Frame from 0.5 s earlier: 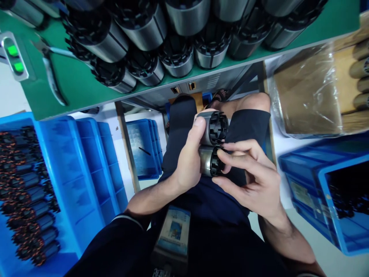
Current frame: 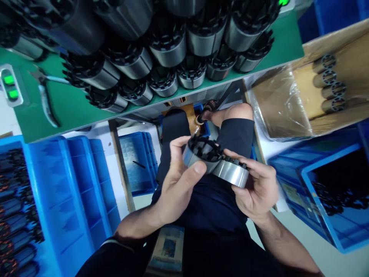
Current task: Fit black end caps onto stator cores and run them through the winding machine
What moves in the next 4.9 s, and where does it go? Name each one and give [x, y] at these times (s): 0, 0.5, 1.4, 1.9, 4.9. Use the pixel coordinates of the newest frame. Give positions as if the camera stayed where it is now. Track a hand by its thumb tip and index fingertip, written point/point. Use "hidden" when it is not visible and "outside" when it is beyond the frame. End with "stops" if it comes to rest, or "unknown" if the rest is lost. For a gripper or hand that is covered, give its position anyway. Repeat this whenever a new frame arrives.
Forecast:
steel stator core: [199, 155] [210, 162] [225, 165] [224, 166] hidden
steel stator core: [232, 172] [213, 193] [220, 186] [219, 187] hidden
black plastic end cap: [235, 162] [226, 170] [214, 180] [213, 180] hidden
left hand: [204, 155]/[195, 142] [204, 149]/[213, 151] [229, 160]/[229, 157] [225, 160]/[229, 154] unknown
right hand: [226, 189]/[242, 160] [216, 195]/[220, 173] [334, 179]/[332, 175] [331, 178]/[330, 173] [218, 187]/[228, 148]

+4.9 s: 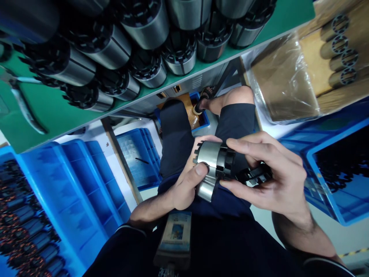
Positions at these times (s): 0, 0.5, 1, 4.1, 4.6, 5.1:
steel stator core: hidden hidden [205, 154] outside [78, 255] [70, 254]
steel stator core: hidden hidden [205, 185] outside [89, 259] [80, 255]
black plastic end cap: [227, 162] [225, 165] [216, 158] outside hidden hidden
black plastic end cap: [255, 175] [254, 176] [241, 166] outside hidden hidden
right hand: [219, 180]/[227, 140] [219, 184]/[227, 143] [211, 178]/[216, 136] unknown

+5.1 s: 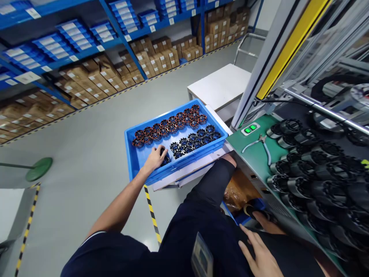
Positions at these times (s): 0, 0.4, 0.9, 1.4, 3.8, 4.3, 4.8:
blue-handled cutting pliers: [261, 145] [261, 145] [261, 145] [260, 152] outside outside hidden
left hand: [167, 149]/[165, 149] [169, 147]/[163, 144] [252, 147]/[250, 142] [257, 160]/[255, 162] unknown
right hand: [242, 238]/[238, 225] [252, 229]/[246, 215] [254, 234]/[249, 216] [320, 247]/[325, 230] outside outside unknown

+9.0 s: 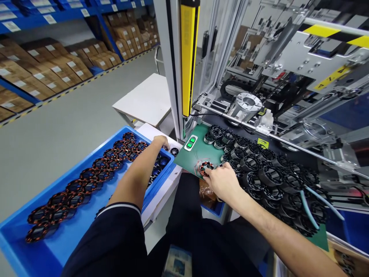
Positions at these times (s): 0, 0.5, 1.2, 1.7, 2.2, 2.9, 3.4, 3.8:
stator core with black caps: hidden hidden hidden hidden [342, 196] outside outside [342, 125]
stator core with black caps: hidden hidden hidden [275, 176] [277, 174] [317, 227] [277, 202] [248, 202]
left hand: [174, 142]/[170, 140] [179, 170]/[177, 167] [193, 221]/[193, 207] [246, 204]/[246, 196] [281, 184]/[275, 179] [310, 221]/[303, 223] [274, 198]/[265, 200] [264, 220]/[234, 175]
right hand: [205, 175]/[209, 177] [206, 180]/[210, 179] [223, 221]/[214, 203] [312, 209]/[304, 201] [309, 191]/[312, 184] outside/[321, 190] [354, 157]/[351, 131] [319, 131]/[326, 115]

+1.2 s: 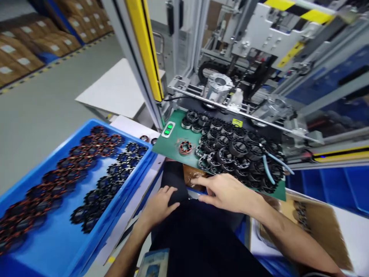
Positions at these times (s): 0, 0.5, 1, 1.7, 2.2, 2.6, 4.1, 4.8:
stator core with black caps: hidden hidden [279, 150] [306, 174] [308, 108] [293, 98] [281, 101] [281, 101]
stator core with black caps: hidden [243, 148] [242, 146] [263, 178] [238, 167] [217, 172] [213, 157] [203, 170]
left hand: [177, 202]/[178, 191] [218, 176]/[219, 169] [246, 153]/[242, 151] [257, 174]/[254, 178] [235, 164]/[230, 168] [227, 183]/[207, 153] [208, 147]/[209, 156] [203, 164]/[201, 157]
right hand: [200, 195]/[193, 181] [269, 170]/[265, 166] [267, 155]/[270, 150] [300, 166]/[270, 149] [297, 120]/[297, 99] [281, 106]/[286, 91] unknown

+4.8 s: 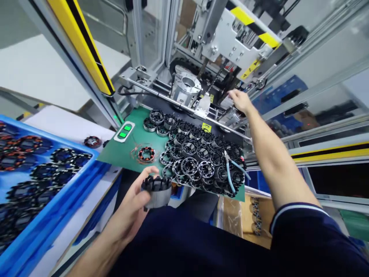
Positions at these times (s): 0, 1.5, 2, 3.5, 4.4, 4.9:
stator core with black caps: [156, 192] [189, 78] hidden [188, 80] stops
left hand: [154, 187]/[160, 171] [113, 142]/[115, 133] [113, 142]/[119, 136] [123, 127]/[124, 119] unknown
right hand: [228, 85]/[228, 94] [188, 86]/[191, 70] [171, 39]/[178, 46] unknown

